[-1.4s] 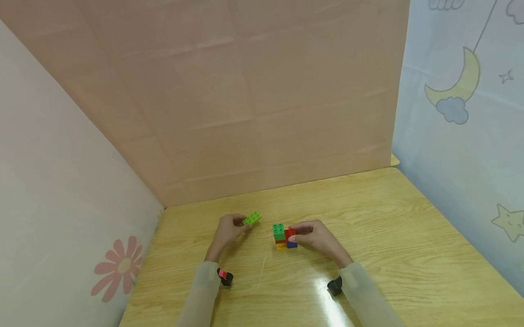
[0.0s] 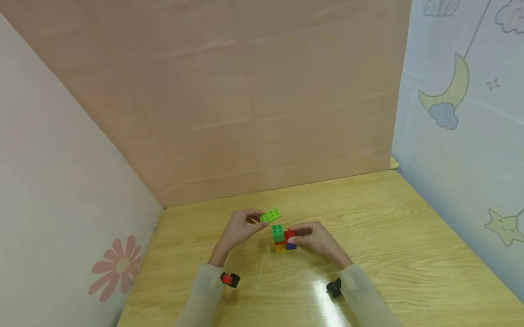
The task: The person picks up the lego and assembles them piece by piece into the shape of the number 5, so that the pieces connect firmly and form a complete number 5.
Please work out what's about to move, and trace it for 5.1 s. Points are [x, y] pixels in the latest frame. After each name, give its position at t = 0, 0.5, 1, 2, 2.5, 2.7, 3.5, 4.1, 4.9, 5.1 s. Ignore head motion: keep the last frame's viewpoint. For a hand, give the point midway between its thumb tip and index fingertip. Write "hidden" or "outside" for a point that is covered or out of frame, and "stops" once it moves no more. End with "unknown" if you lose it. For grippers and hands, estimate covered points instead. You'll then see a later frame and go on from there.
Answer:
lime green flat lego brick: [270, 216] [278, 222] [282, 226] stops
left hand: [271, 222] [278, 227] [283, 231] stops

